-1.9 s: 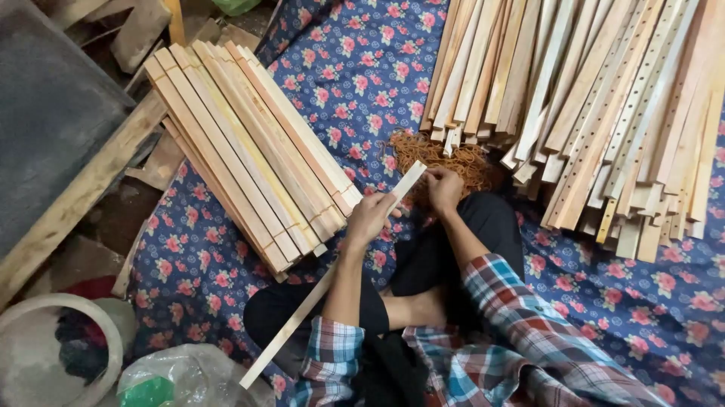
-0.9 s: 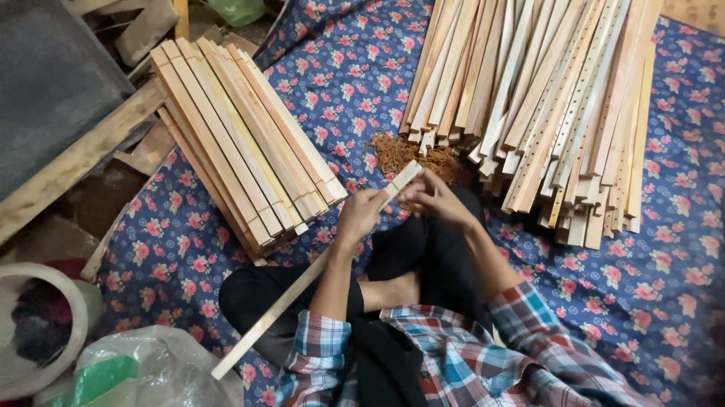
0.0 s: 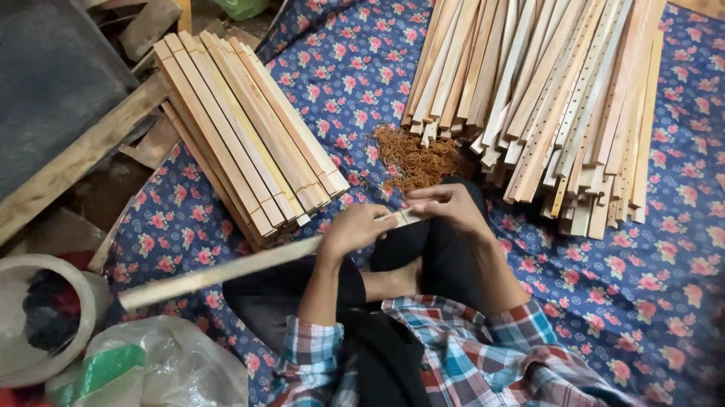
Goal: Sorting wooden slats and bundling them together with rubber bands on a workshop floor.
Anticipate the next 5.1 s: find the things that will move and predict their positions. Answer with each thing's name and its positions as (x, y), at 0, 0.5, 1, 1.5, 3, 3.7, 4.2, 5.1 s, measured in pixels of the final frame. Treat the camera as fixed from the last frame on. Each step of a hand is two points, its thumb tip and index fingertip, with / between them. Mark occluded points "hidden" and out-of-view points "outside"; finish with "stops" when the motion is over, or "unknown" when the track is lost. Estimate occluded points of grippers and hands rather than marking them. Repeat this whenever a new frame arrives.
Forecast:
pale pair of wooden slats: (274, 258) (261, 114) (369, 126) (380, 131) (336, 271) (340, 262) (337, 266) (325, 268)
orange rubber band: (403, 217) (398, 220) (393, 223) (390, 235) (267, 361) (273, 349) (270, 356) (254, 361)
orange rubber band: hidden hidden hidden hidden hidden hidden (429, 170) (398, 194)
left hand: (393, 222)/(390, 230) (401, 178)/(392, 132) (393, 177)/(381, 161) (398, 192)/(389, 171) (395, 187)/(390, 191) (396, 189)/(391, 194) (394, 190)/(393, 196) (389, 186)/(388, 189)
right hand: (416, 208)/(414, 191) (403, 236)/(395, 234) (386, 226)/(385, 229) (388, 235)/(378, 227) (396, 174)/(411, 155) (422, 145)/(427, 144) (430, 156)/(425, 142) (438, 212)/(439, 237)

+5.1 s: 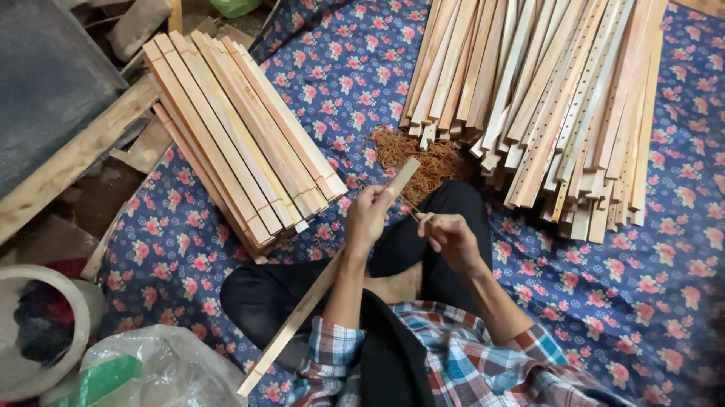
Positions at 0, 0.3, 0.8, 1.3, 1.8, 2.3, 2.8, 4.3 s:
pale pair of wooden slats: (328, 276) (344, 283) (298, 293) (357, 251) (419, 177) (422, 183) (374, 161) (266, 139)
orange rubber band: (257, 372) (275, 380) (189, 360) (263, 344) (310, 314) (351, 287) (387, 264) hidden
orange rubber band: (402, 201) (407, 202) (413, 219) (448, 162) (468, 92) (470, 86) hidden hidden
left hand: (393, 194)/(391, 195) (406, 204)/(402, 202) (413, 226)/(404, 229) (419, 188)/(412, 190) (407, 211)/(409, 202) (414, 212)/(414, 204) (371, 124)/(372, 125) (308, 186)/(283, 174)
right hand: (443, 220)/(443, 245) (436, 206)/(437, 179) (423, 201)/(421, 199) (456, 147)/(453, 154) (468, 87)/(454, 95) (462, 85)/(453, 83) (387, 235)/(374, 215) (309, 206)/(303, 185)

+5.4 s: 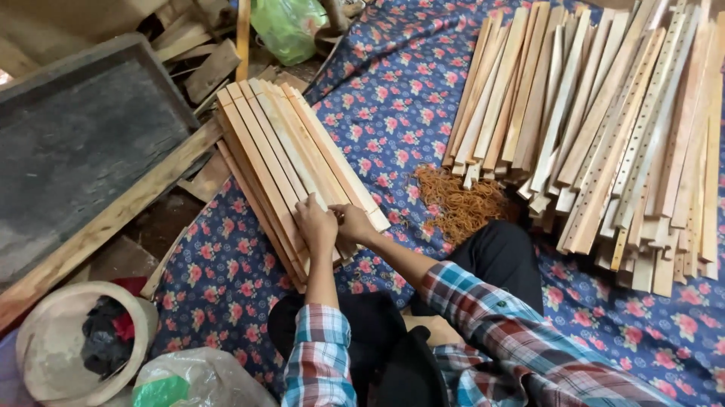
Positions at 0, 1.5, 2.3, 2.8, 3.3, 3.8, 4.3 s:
tan wooden slat: hidden (461, 159) (451, 193) (446, 199) (428, 201) (418, 215) (377, 271)
tan wooden slat: hidden hidden (531, 82) (491, 146) (441, 201) (429, 225) (381, 277)
left hand: (329, 213)/(315, 196) (442, 200)/(443, 209) (446, 232)/(445, 217) (439, 228)/(443, 222) (440, 238)/(434, 230) (401, 290)/(404, 261) (390, 306)/(365, 268)
right hand: (328, 226)/(328, 209) (444, 241)/(450, 237) (506, 148)/(508, 147) (463, 220)/(455, 218) (419, 303)/(421, 292) (461, 160)/(460, 164) (399, 223)/(405, 221)

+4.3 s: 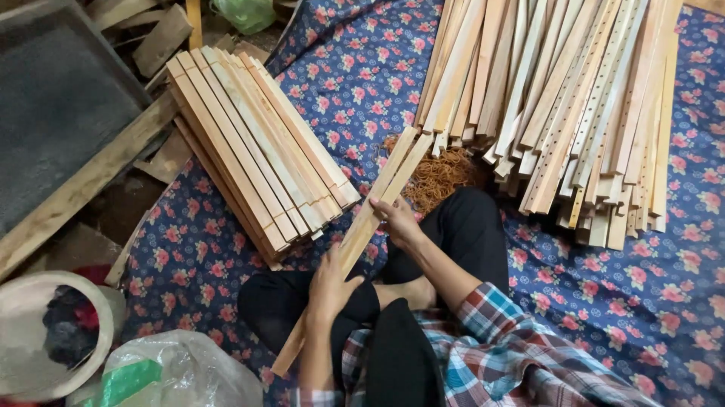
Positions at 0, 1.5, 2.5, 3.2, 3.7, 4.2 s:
tan wooden slat: (349, 246) (357, 259) (359, 260) (357, 267) (358, 271) (360, 289)
tan wooden slat: (353, 252) (357, 262) (359, 263) (357, 269) (359, 273) (360, 291)
left hand: (363, 280)/(337, 245) (379, 243)/(370, 228) (381, 246)/(371, 230) (379, 252)/(371, 237) (400, 204)/(403, 209) (400, 226)/(404, 242)
right hand: (370, 197)/(377, 194) (394, 197)/(384, 200) (393, 196)/(381, 203) (407, 184)/(402, 186) (404, 196)/(406, 206) (434, 184)/(431, 165)

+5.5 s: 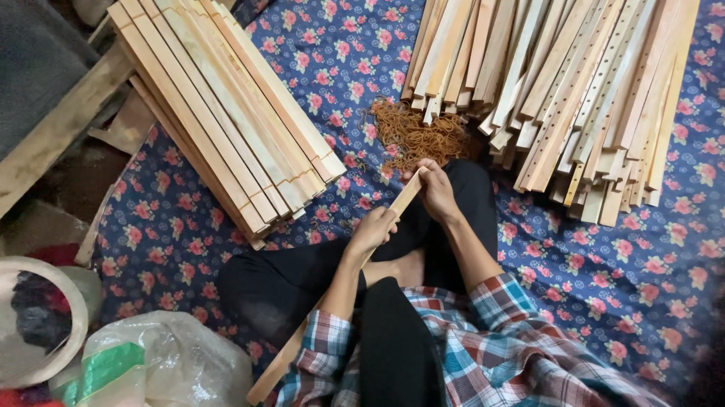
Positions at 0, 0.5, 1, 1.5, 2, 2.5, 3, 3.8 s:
tan wooden slat: (340, 285) (344, 280) (341, 254) (339, 249) (354, 261) (329, 278) (342, 270) (218, 199)
tan wooden slat: (340, 287) (344, 281) (341, 255) (339, 250) (355, 262) (333, 283) (343, 271) (213, 213)
orange rubber band: hidden hidden (371, 118) (371, 185) (398, 202) (407, 192) (404, 194) (409, 236)
left hand: (393, 215)/(396, 221) (385, 214)/(387, 219) (355, 208)/(361, 210) (352, 198)/(357, 202) (372, 203)/(379, 211) (387, 217)/(388, 217) (377, 207)/(381, 217) (387, 237)/(372, 232)
right hand: (422, 169)/(420, 162) (407, 159)/(400, 160) (365, 120)/(368, 114) (362, 196)/(365, 194) (401, 200)/(398, 183) (410, 194)/(402, 176) (450, 204)/(448, 173) (415, 252)/(420, 250)

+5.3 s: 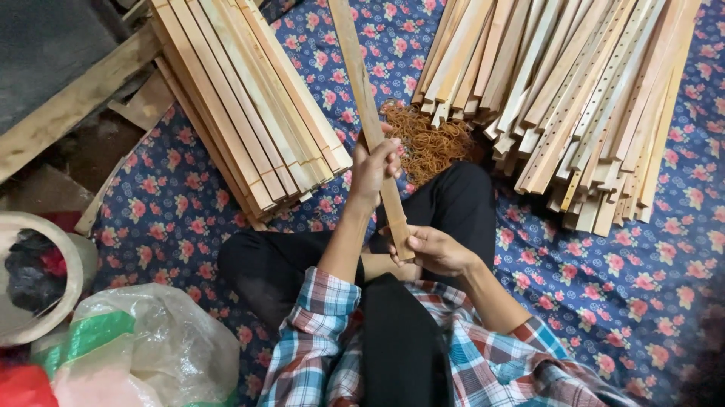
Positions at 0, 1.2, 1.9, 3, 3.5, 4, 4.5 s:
tan wooden slat: (370, 124) (414, 91) (356, 203) (351, 215) (345, 223) (341, 224) (341, 230)
tan wooden slat: (370, 124) (421, 95) (358, 205) (352, 217) (346, 224) (342, 225) (342, 232)
orange rubber band: (398, 225) hidden (267, 301) (262, 300) (260, 305) (262, 302) (255, 307)
left hand: (397, 141)/(390, 129) (370, 193)/(356, 176) (393, 197)/(367, 175) (432, 147)/(420, 144) (420, 156)/(414, 157) (415, 155)/(407, 158) (418, 162)/(419, 166)
right hand: (411, 236)/(391, 241) (489, 71)/(517, 29) (443, 113)/(466, 86) (444, 130)/(460, 105) (438, 143)/(438, 138) (434, 147)/(436, 148) (438, 173)/(435, 157)

